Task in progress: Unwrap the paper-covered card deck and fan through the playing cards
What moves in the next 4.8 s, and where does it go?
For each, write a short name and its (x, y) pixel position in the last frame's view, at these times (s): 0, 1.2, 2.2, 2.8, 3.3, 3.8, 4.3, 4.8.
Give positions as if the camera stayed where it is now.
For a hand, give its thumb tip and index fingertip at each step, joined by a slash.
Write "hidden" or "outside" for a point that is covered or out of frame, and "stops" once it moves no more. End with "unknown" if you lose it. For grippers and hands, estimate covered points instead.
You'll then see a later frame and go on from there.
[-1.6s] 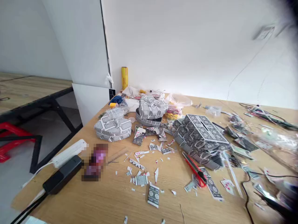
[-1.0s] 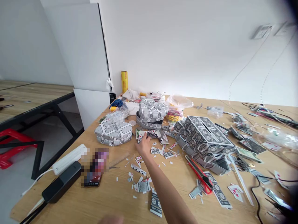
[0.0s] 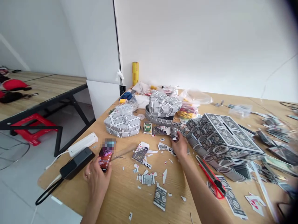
black playing card box: hidden hidden hidden hidden (275, 125) (184, 167) (163, 167) (160, 169)
opened empty card box: (141, 152) (141, 152) (145, 153) (160, 148) (171, 144) (173, 143) stops
torn empty card box: (175, 134) (164, 146) (185, 156) stops
right hand: (172, 138)/(177, 131) (166, 154)/(170, 144) (257, 174)/(257, 165) (245, 131)/(249, 129) (267, 125)/(280, 133) (192, 175)/(187, 161) (168, 171)/(166, 166) (170, 179)/(163, 165)

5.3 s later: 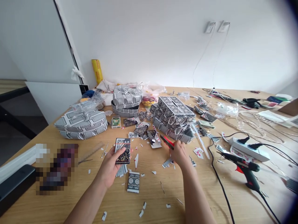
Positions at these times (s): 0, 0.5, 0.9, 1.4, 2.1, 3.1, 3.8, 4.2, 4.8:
black playing card box: (122, 151) (121, 150) (119, 148) (118, 148) (111, 146) (124, 150) (125, 150) (130, 153) (133, 159)
red utility knife: (169, 142) (142, 143) (141, 146) (137, 153) (137, 150) (185, 172) stops
left hand: (127, 148)/(126, 144) (114, 143)/(123, 141) (110, 139)/(119, 140) (111, 139)/(116, 141) (104, 139)/(111, 138) (131, 155)/(128, 148) (130, 154)/(127, 148) (137, 159)/(132, 148) (140, 168)/(138, 155)
right hand: (169, 146)/(170, 143) (145, 148)/(139, 145) (138, 149)/(136, 144) (134, 158)/(131, 147) (136, 156)/(134, 147) (137, 154)/(133, 157) (148, 158)/(145, 162) (142, 158)/(141, 160) (143, 159)/(147, 163)

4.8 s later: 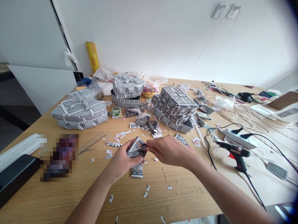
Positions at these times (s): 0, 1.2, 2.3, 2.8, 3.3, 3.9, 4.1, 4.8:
black playing card box: (137, 148) (131, 157) (131, 159) (131, 159) (130, 149) (122, 149) (123, 150) (125, 155)
left hand: (147, 156)/(143, 144) (131, 166)/(120, 147) unknown
right hand: (149, 148)/(152, 152) (177, 153)/(174, 145) unknown

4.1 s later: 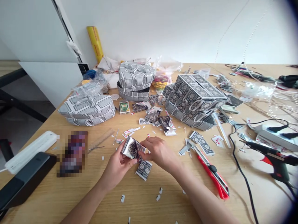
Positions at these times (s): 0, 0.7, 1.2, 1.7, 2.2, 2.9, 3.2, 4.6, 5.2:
black playing card box: (132, 149) (134, 156) (127, 149) (132, 154) (129, 152) (132, 154) (123, 148) (123, 149) (115, 153)
clear plastic wrapper: hidden hidden hidden hidden hidden hidden hidden (128, 179) (145, 133)
left hand: (137, 157)/(129, 139) (138, 162)/(132, 141) (130, 156)/(117, 138) (135, 159)/(133, 149) (133, 157)/(127, 151) (135, 161)/(132, 158) (127, 150)/(114, 148) (127, 151)/(130, 144) (106, 139)/(118, 139)
right hand: (140, 151)/(141, 149) (156, 136)/(155, 137) (131, 150)/(130, 142) (138, 154)/(137, 152) (139, 151)/(134, 138) (138, 145)/(134, 146) (140, 145)/(136, 143) (124, 163)/(135, 168) (156, 133)/(164, 141)

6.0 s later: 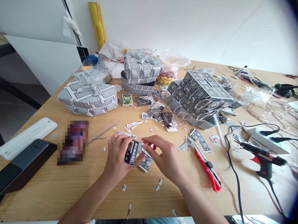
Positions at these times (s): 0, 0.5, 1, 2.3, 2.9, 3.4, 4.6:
black playing card box: (132, 152) (133, 155) (130, 156) (132, 145) (133, 145) (132, 146) (136, 147)
left hand: (141, 153)/(135, 140) (139, 157)/(139, 147) (136, 158)/(137, 153) (136, 149)/(134, 132) (133, 148)/(136, 132) (130, 149)/(137, 134) (133, 150)/(139, 136)
right hand: (145, 146)/(140, 142) (144, 154)/(135, 147) (138, 158)/(129, 153) (144, 140)/(139, 137) (137, 146)/(136, 144) (137, 147)/(137, 146) (137, 154)/(141, 147)

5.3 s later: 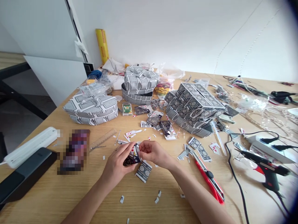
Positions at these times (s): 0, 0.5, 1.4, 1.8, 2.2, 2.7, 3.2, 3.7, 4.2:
black playing card box: (132, 156) (132, 155) (86, 141) (92, 142) (90, 143) (95, 143) (93, 143) (111, 146) (119, 124)
stack of playing cards: hidden (143, 150) (127, 188) (138, 123) (140, 131) (154, 120) (114, 163) (157, 111) (157, 119)
left hand: (132, 159)/(136, 142) (133, 159)/(135, 142) (96, 140)/(80, 127) (101, 142)/(86, 129) (99, 143)/(82, 129) (103, 144)/(90, 130) (101, 143)/(88, 129) (115, 149)/(107, 132) (122, 129)/(119, 118)
right hand: (136, 157)/(139, 153) (145, 150)/(145, 148) (134, 190)/(131, 184) (140, 128)/(141, 123) (143, 136)/(144, 131) (157, 123)/(157, 119) (121, 165)/(118, 160) (158, 117)/(159, 113) (158, 124)/(158, 119)

